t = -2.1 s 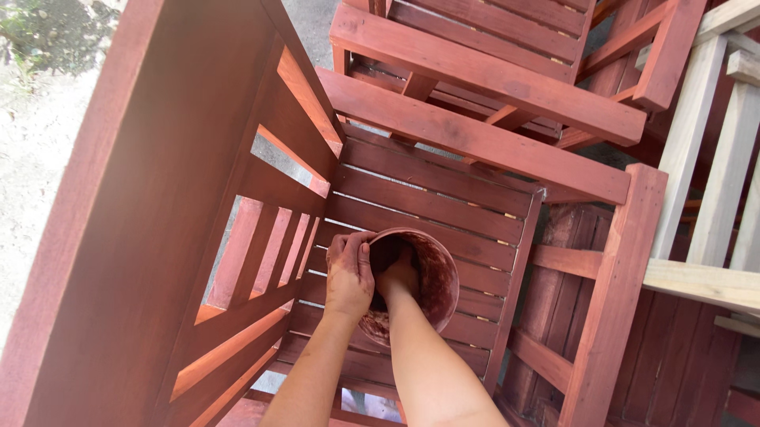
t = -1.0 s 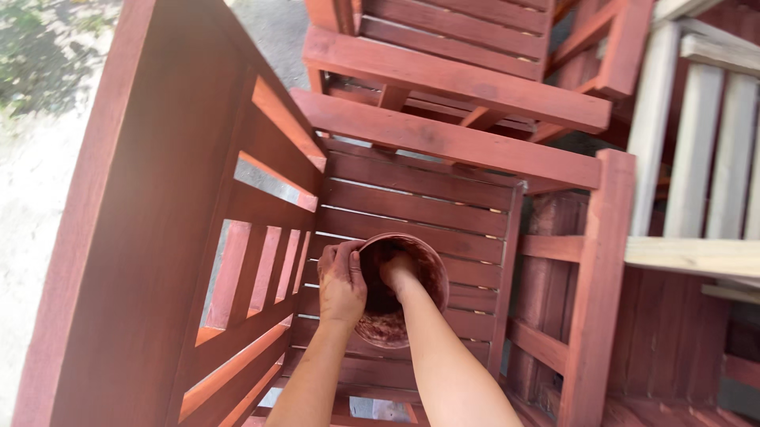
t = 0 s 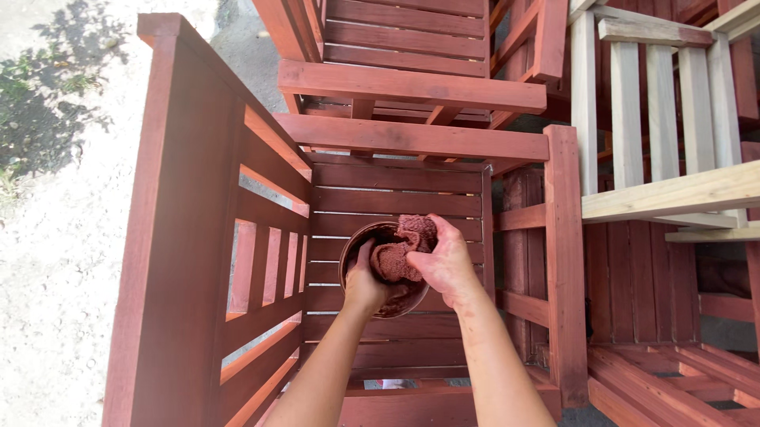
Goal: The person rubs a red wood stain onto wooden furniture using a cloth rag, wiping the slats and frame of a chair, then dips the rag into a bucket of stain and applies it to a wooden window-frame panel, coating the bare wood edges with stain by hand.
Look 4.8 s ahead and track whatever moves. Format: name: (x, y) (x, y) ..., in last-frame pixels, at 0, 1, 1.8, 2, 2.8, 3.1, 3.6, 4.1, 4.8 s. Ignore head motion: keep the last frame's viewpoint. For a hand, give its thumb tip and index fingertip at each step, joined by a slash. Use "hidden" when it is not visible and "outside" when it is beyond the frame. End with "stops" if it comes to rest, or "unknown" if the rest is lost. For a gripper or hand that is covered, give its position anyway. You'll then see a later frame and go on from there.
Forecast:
red-stained cloth rag: (401, 250) (387, 261) (392, 258) (391, 263) (387, 269) (386, 265) (385, 265) (390, 272) (391, 264)
left hand: (404, 286)/(373, 243) (378, 274)/(367, 253) (375, 232)/(379, 244) (371, 241)/(375, 255) (367, 253)/(375, 250) (362, 249)/(367, 253) (360, 250)/(369, 256) (372, 246)/(381, 248) (373, 254)/(375, 257)
right hand: (408, 254)/(418, 214) (402, 239)/(386, 247) (407, 235)/(389, 248) (402, 239)/(384, 246) (380, 252)/(383, 245) (380, 253)/(388, 244) (391, 245)/(391, 239) (383, 240)/(389, 239) (386, 252)/(390, 244)

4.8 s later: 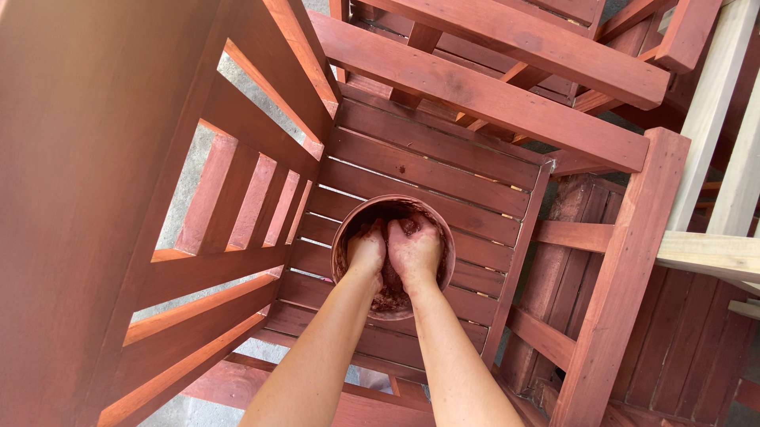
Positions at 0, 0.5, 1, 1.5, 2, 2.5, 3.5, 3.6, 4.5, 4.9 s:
red-stained cloth rag: (395, 237) (395, 237) (392, 244) (391, 248) (393, 241) (394, 243) (403, 254) (401, 251) (402, 241) (400, 244)
left hand: (378, 219)/(379, 223) (381, 223)/(389, 228) (374, 209)/(385, 212) (377, 210)/(386, 220) (374, 218)/(384, 219) (381, 227)/(385, 224) (386, 228)/(394, 228) (388, 226)/(395, 229) (393, 227)/(398, 233) (383, 212)/(398, 222)
right hand: (394, 221)/(401, 214) (398, 218)/(404, 212) (390, 213)/(390, 207) (389, 230)/(395, 220) (390, 220)/(399, 216) (397, 224)/(401, 223) (404, 227)/(399, 231) (398, 221)/(400, 222) (403, 222)/(406, 218) (408, 230)/(402, 217)

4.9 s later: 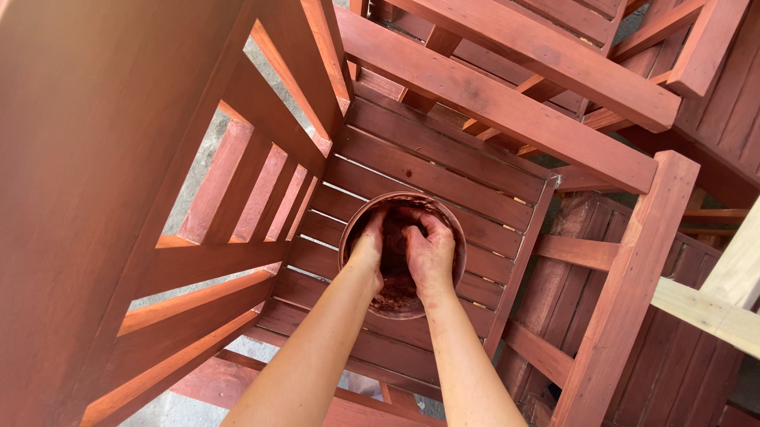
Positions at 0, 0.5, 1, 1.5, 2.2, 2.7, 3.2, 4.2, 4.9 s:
pink plastic stain bucket: (403, 255) (403, 255) (403, 255) (403, 255) (403, 255) (403, 255) (403, 255) (405, 269) (547, 327)
red-stained cloth rag: (398, 241) (398, 247) (399, 237) (398, 234) (397, 246) (395, 246) (402, 239) (412, 259) (522, 309)
left hand: (383, 207)/(397, 219) (387, 213)/(394, 219) (381, 214)/(386, 226) (375, 227)/(385, 232) (380, 216)/(397, 219) (375, 216)/(385, 228) (382, 226)/(393, 234) (423, 243)/(396, 233) (529, 334)/(517, 276)
right hand: (407, 226)/(402, 214) (408, 209)/(406, 208) (398, 218)/(405, 218) (397, 218)/(406, 220) (390, 214)/(397, 213) (402, 225)/(410, 237) (404, 225)/(418, 237) (452, 258)/(461, 249) (582, 366)/(576, 356)

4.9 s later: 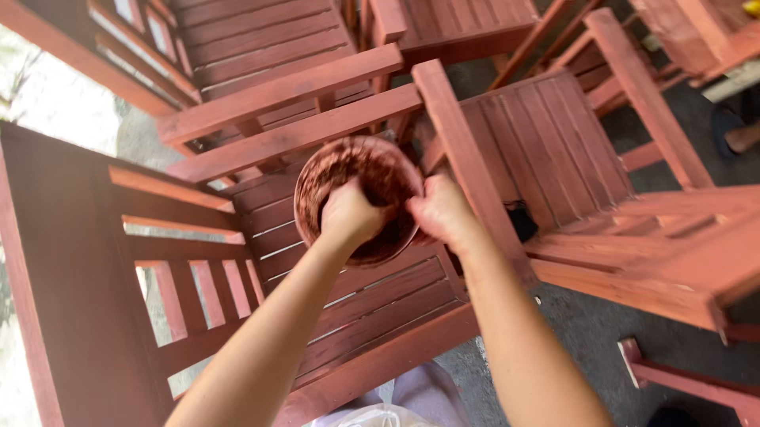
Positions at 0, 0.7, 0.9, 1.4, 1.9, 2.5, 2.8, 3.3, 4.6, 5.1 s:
pink plastic stain bucket: (359, 199) outside outside outside outside outside outside outside stops
red-stained cloth rag: (378, 205) outside outside outside outside outside outside outside outside outside
left hand: (388, 213)/(363, 192) outside outside outside outside outside outside outside outside outside
right hand: (412, 202)/(413, 201) outside outside outside outside outside outside outside outside outside

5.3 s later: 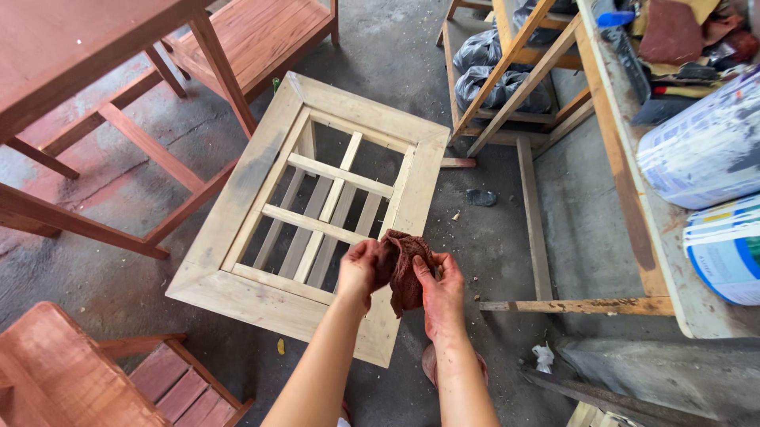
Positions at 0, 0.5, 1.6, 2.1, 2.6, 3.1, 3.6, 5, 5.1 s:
red-stained cloth rag: (404, 268) (418, 255) (407, 245) (424, 262) (413, 266) (468, 263) (415, 231) (432, 255) (431, 261)
left hand: (376, 239)/(385, 244) (411, 239)/(413, 251) (385, 213)/(384, 212) (431, 215)/(413, 224) (427, 182)/(422, 197) (490, 187)/(485, 194) (373, 186)/(361, 189) (407, 212)/(395, 209) (404, 218)/(410, 211)
right hand: (420, 257)/(424, 257) (438, 244)/(438, 240) (426, 242)/(430, 252) (444, 232)/(449, 238) (470, 238)/(461, 234) (539, 256)/(466, 213) (469, 194)/(461, 184) (502, 228)/(471, 223) (504, 232)/(468, 222)

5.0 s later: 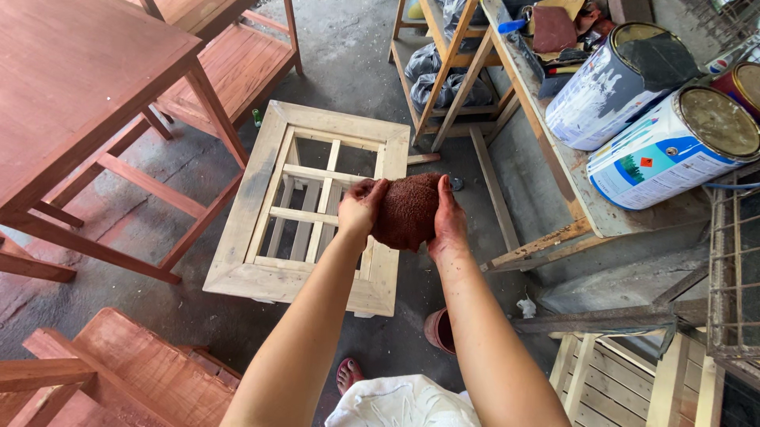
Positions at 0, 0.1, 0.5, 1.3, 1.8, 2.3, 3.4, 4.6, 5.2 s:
red-stained cloth rag: (406, 211) (406, 215) (418, 241) (369, 295) (381, 229) (390, 173) (396, 159) (393, 201) (401, 134)
left hand: (383, 182)/(374, 185) (381, 188)/(385, 185) (392, 209)/(405, 217) (335, 264)/(333, 254) (348, 237)/(347, 224) (355, 192)/(354, 178) (375, 201)/(360, 187) (375, 202)/(361, 196) (376, 202)/(362, 196)
right hand: (448, 176)/(431, 184) (448, 177)/(428, 182) (446, 229)/(421, 225) (361, 307)/(369, 300) (374, 237)/(381, 232) (385, 180)/(391, 174) (389, 167)/(397, 165) (387, 214)/(389, 203) (396, 140)/(401, 134)

